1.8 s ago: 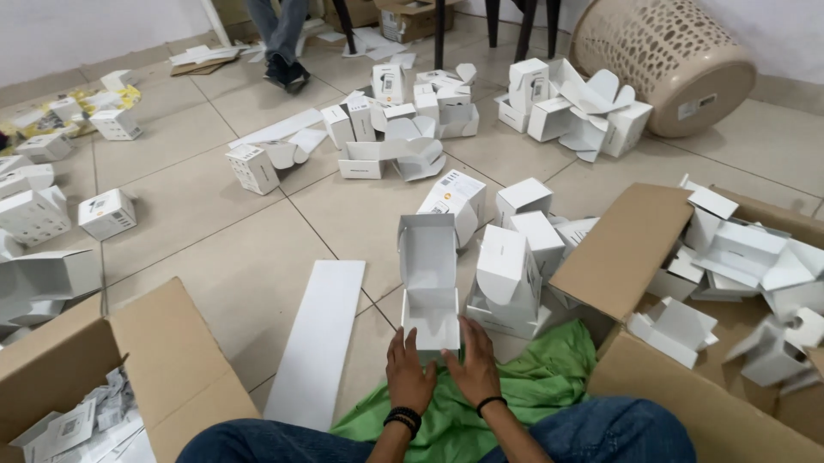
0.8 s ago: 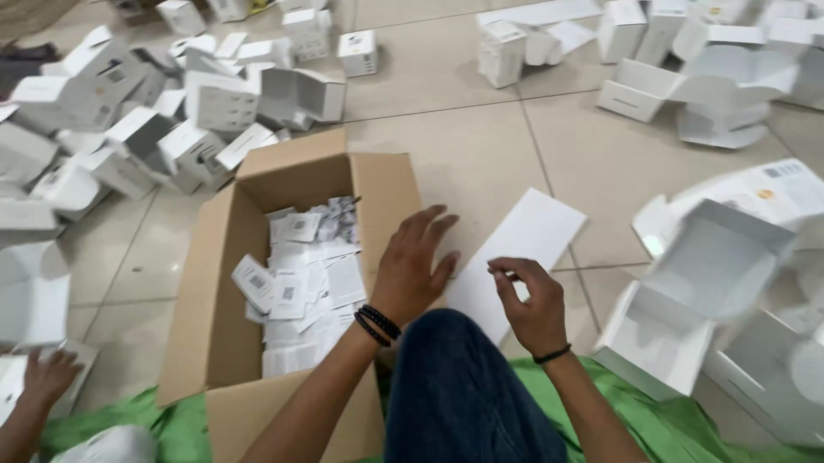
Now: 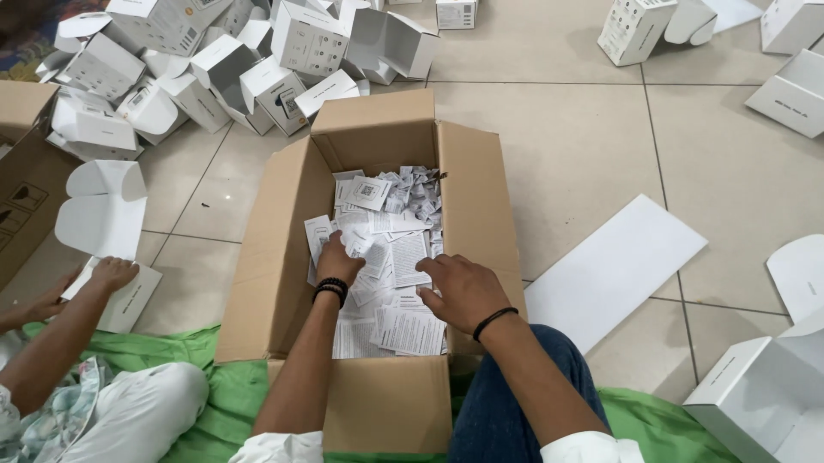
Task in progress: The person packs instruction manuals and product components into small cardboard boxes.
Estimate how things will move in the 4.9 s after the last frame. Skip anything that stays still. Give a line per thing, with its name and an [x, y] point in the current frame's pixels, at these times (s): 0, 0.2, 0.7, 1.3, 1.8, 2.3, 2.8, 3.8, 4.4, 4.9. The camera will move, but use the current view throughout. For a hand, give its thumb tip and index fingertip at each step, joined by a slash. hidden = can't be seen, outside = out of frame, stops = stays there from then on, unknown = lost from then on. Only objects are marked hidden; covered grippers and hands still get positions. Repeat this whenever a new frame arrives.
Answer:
white product box with hinged lid: [770, 392] [770, 392] [770, 392] [770, 392] [770, 392] [770, 392] [770, 392] outside outside outside
white QR code card: hidden hidden [438, 246] [437, 242] [443, 234] [446, 228] [564, 179] [790, 389] hidden hidden
Jio instruction leaflet: hidden hidden hidden [383, 267] [393, 270] [403, 262] [490, 228] [791, 417] stops
left hand: [362, 266]/[338, 235] [367, 258]/[359, 237] [375, 245]/[372, 241] [389, 282]/[378, 260] [375, 258]/[381, 255] [401, 258]/[395, 263] [466, 197]/[465, 204] [818, 381]/[798, 314] [445, 184]/[439, 185] [441, 239]/[438, 224]
right hand: [420, 294]/[421, 271] [419, 286]/[422, 266] [433, 260]/[451, 254] [455, 264]/[452, 249] [462, 255]/[459, 240] [465, 251]/[465, 236] [549, 227]/[569, 202] outside [551, 302]/[550, 282] [486, 341]/[480, 315]

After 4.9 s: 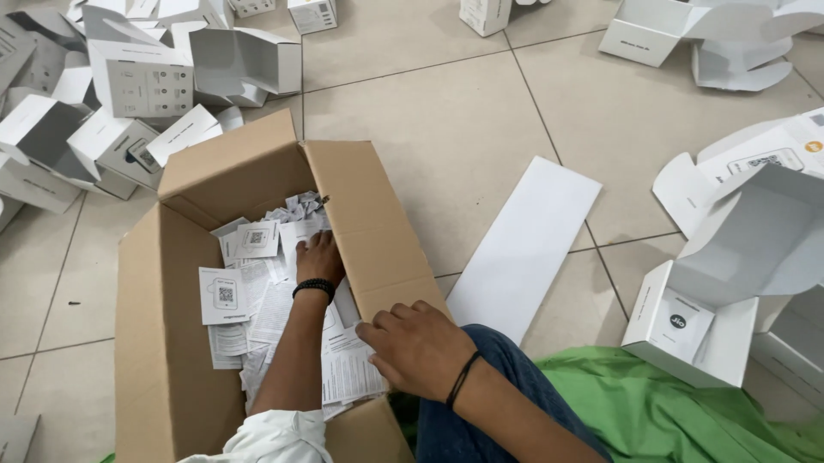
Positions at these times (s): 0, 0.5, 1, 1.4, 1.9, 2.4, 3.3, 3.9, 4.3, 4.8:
white product box with hinged lid: [715, 289] [715, 289] [715, 289] [715, 289] [715, 289] [715, 289] [715, 289] [723, 312] [715, 335] [709, 335]
small white sachet: hidden [352, 197] [535, 277] [699, 349] [699, 349] [699, 349] [699, 349] hidden hidden hidden
white cardboard insert with slot: hidden hidden hidden hidden hidden hidden outside outside [701, 366] [674, 358]
left hand: [343, 251]/[338, 236] [349, 200]/[348, 201] [704, 344]/[710, 325] outside outside outside outside [700, 398]/[706, 375] [639, 426]/[624, 419] [644, 368]/[650, 346]
right hand: [376, 362]/[367, 334] [427, 345]/[422, 328] outside outside outside outside outside outside [716, 404]/[717, 386] [691, 399]/[686, 387]

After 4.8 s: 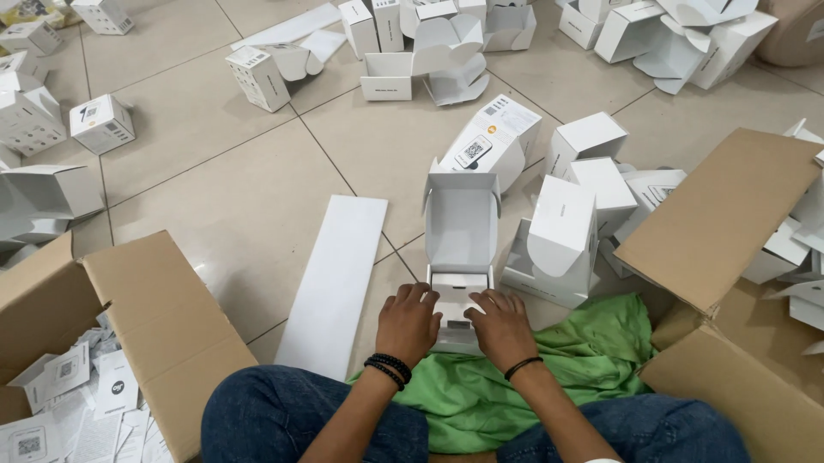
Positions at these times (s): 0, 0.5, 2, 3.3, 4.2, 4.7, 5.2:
white cardboard insert with round hole: outside outside [449, 270] [451, 293] stops
white cardboard insert with slot: [457, 298] [454, 290] [455, 267] stops
left hand: [438, 316]/[435, 298] [474, 317]/[471, 301] [419, 272]/[416, 255] [434, 306]/[435, 281] [415, 309]/[417, 258] [423, 310]/[424, 262] [425, 317]/[423, 266]
right hand: [477, 322]/[470, 315] [582, 325]/[586, 312] [487, 295]/[485, 289] [471, 313]/[479, 283] [479, 308]/[478, 296] stops

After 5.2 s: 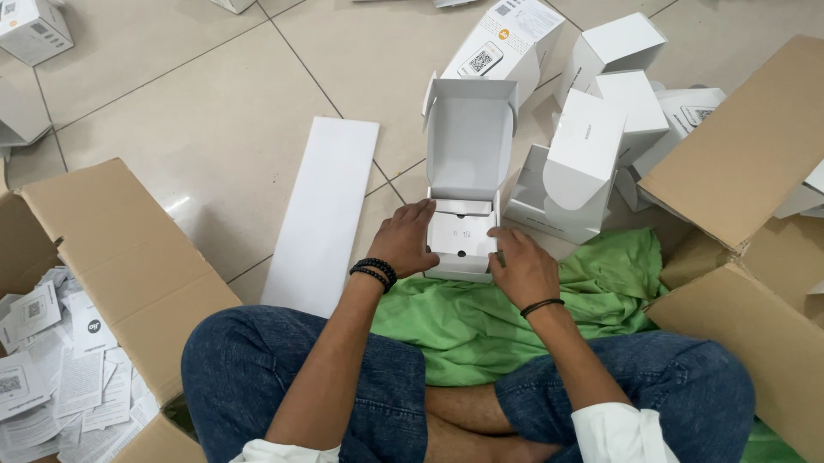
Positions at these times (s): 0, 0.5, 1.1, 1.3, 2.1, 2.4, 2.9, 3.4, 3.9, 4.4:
white product box with hinged lid: [465, 195] [473, 190] [457, 205] [457, 205] [460, 225] [462, 224] [464, 228] [455, 250] [456, 250] [433, 193]
left hand: [430, 257]/[429, 202] [446, 253]/[445, 197] [415, 192]/[397, 167] [405, 179]/[399, 160] [419, 218]/[421, 212] [412, 218]/[420, 204] [416, 178]/[435, 175] [426, 228]/[421, 214] [449, 250]/[405, 218] [376, 174]/[370, 152]
right hand: [493, 255]/[491, 235] [485, 262]/[492, 247] [488, 269]/[490, 247] [497, 243]/[513, 188] [503, 251]/[504, 215] [504, 251]/[507, 215] [536, 238]/[522, 193] [518, 254]/[502, 237] [480, 270]/[481, 249] [523, 237]/[526, 214]

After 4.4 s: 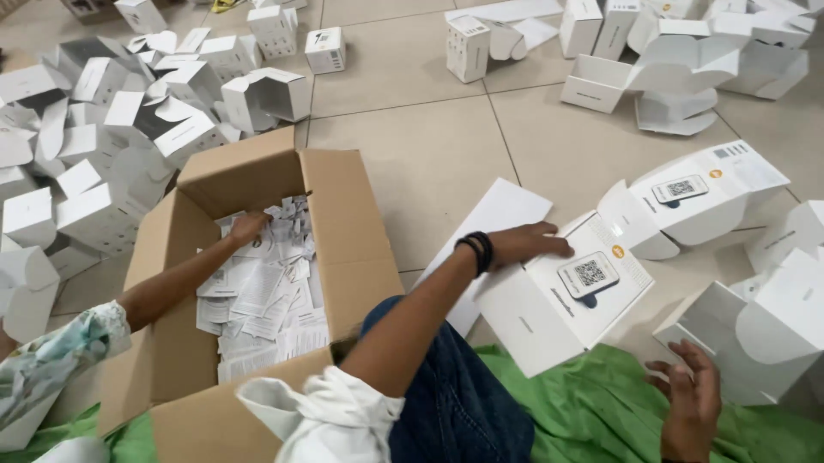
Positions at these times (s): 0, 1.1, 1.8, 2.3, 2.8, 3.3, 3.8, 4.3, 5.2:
white product box with hinged lid: [573, 289] [679, 14] [679, 14] [679, 14] [679, 14] [679, 14] [679, 14] hidden hidden
white product box with hinged lid: [760, 328] [760, 328] outside [777, 337] [695, 356] [659, 330] [672, 330] [696, 330] [406, 329]
left hand: [570, 253]/[554, 235] [539, 208]/[519, 195] [814, 343]/[782, 300] outside [723, 355]/[726, 325] [661, 362]/[662, 333] [631, 375]/[643, 360] [567, 326]/[573, 303] [241, 326]/[218, 318]
right hand: [681, 361]/[686, 342] [641, 374]/[635, 366] [768, 400]/[809, 390] [676, 361]/[722, 352] [784, 380]/[782, 365] [717, 384]/[720, 372] [629, 411]/[641, 383] [611, 368]/[625, 348] [267, 324]/[266, 313]

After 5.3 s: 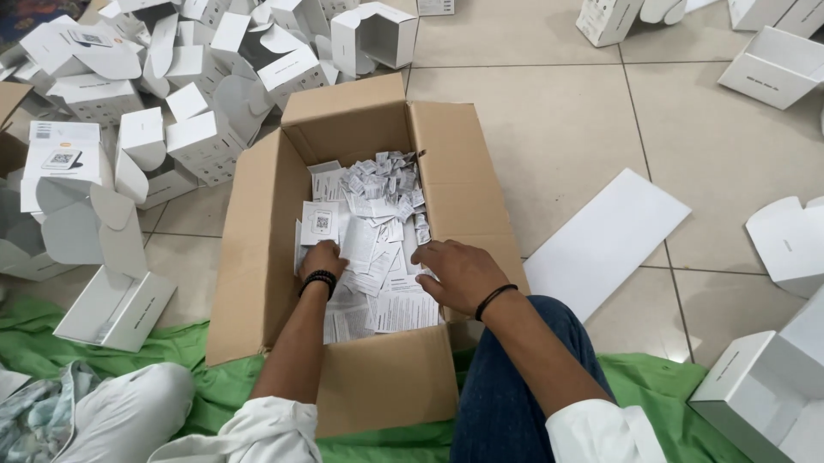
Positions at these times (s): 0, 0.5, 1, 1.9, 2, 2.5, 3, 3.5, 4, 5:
white product box with hinged lid: [769, 392] [769, 392] [769, 392] [769, 392] [769, 392] [769, 392] [769, 392] [769, 392] outside outside
Jio instruction leaflet: hidden [410, 256] [415, 237] [422, 210] [428, 210] [514, 190] [556, 191] outside outside outside
white QR code card: [321, 223] [321, 223] hidden hidden hidden [477, 229] [498, 229] [746, 324] [806, 377] outside
small white sachet: hidden hidden hidden hidden hidden [389, 211] [431, 153] hidden hidden hidden
left hand: [346, 264]/[337, 256] [388, 254]/[385, 253] [341, 231]/[342, 218] [389, 237]/[381, 237] [412, 236]/[406, 242] [393, 211]/[390, 200] [431, 155]/[432, 148] [763, 305]/[758, 271] outside outside
right hand: [422, 278]/[419, 265] [422, 236]/[436, 201] [429, 237]/[432, 237] [444, 216]/[436, 210] [446, 214]/[440, 214] [520, 208]/[534, 193] [540, 215]/[546, 198] [791, 321]/[811, 287] outside outside

